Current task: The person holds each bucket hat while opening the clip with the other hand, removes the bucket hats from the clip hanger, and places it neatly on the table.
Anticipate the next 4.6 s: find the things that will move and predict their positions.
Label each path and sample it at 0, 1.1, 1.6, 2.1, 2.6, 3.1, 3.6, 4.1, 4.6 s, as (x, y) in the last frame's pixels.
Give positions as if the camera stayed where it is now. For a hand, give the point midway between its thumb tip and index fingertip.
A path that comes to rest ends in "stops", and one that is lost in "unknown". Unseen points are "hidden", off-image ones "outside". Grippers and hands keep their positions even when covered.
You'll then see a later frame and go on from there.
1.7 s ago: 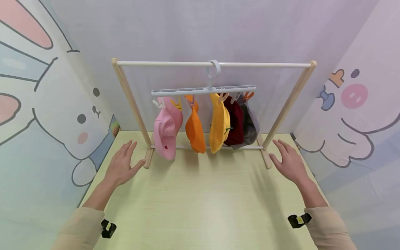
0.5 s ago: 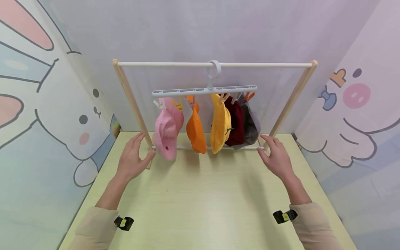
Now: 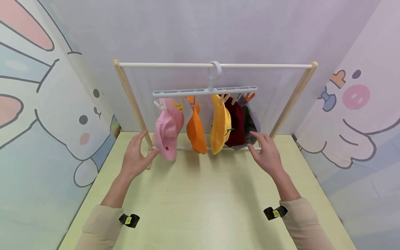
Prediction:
pink bucket hat: (169, 130) (169, 130) (169, 130) (169, 129) (170, 130) (171, 131) (172, 134) (172, 138) (174, 144)
left hand: (150, 141) (158, 139) (161, 137) (161, 134) (161, 133) (161, 136) (162, 140) (164, 143) (168, 148)
right hand: (252, 140) (226, 129) (216, 123) (203, 122) (192, 120) (185, 119) (180, 119) (174, 119) (171, 117)

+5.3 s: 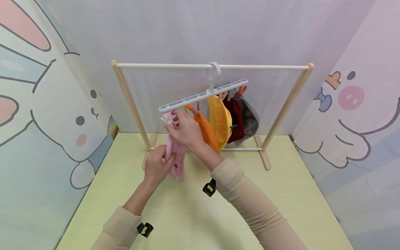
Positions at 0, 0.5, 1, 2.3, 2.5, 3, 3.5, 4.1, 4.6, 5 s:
pink bucket hat: (176, 150) (178, 153) (178, 153) (178, 167) (176, 168) (169, 165) (161, 164) (149, 164) (138, 166) (127, 169)
left hand: (170, 154) (173, 158) (173, 158) (170, 160) (167, 160) (158, 163) (150, 163) (135, 162) (124, 164) (111, 166)

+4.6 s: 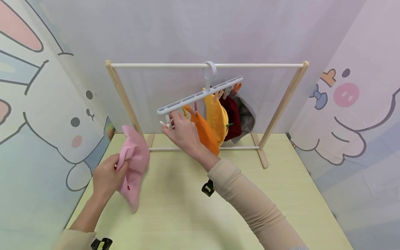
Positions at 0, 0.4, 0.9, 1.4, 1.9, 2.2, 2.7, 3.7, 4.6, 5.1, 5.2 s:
pink bucket hat: (134, 167) (123, 169) (112, 170) (104, 172) (99, 174) (103, 174) (111, 173) (118, 173) (103, 186) stops
left hand: (120, 165) (108, 166) (98, 164) (93, 160) (92, 162) (97, 162) (108, 163) (120, 170) (129, 178) (131, 180) (131, 181)

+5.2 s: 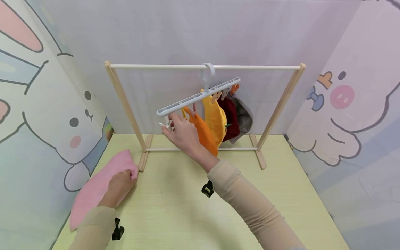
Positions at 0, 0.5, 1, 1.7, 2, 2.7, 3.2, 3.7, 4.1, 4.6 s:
left hand: (130, 181) (131, 181) (131, 184) (131, 184) (133, 182) (136, 178) (140, 174) (145, 168) (145, 163) (149, 160)
right hand: (164, 123) (164, 123) (164, 122) (163, 119) (161, 117) (158, 115) (158, 113) (159, 113) (164, 112) (167, 114)

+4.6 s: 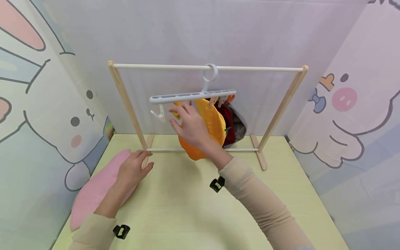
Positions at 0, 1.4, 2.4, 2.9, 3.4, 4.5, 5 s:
orange bucket hat: (194, 144) (194, 144) (194, 144) (198, 132) (198, 131) (196, 131) (194, 133)
left hand: (150, 161) (172, 149) (195, 138) (199, 134) (200, 134) (199, 137) (197, 143)
right hand: (169, 115) (194, 113) (200, 115) (201, 115) (200, 114) (197, 114) (197, 112)

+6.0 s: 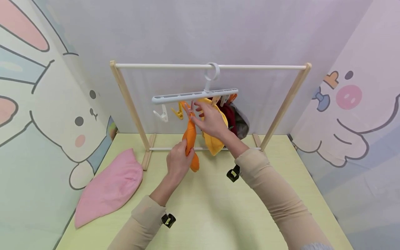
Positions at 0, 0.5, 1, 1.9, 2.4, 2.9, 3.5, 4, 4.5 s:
orange bucket hat: (191, 138) (194, 139) (197, 140) (197, 141) (197, 143) (197, 144) (195, 152) (193, 156) (187, 158)
left hand: (189, 149) (193, 149) (196, 151) (195, 149) (193, 148) (192, 148) (190, 151) (187, 152) (181, 154)

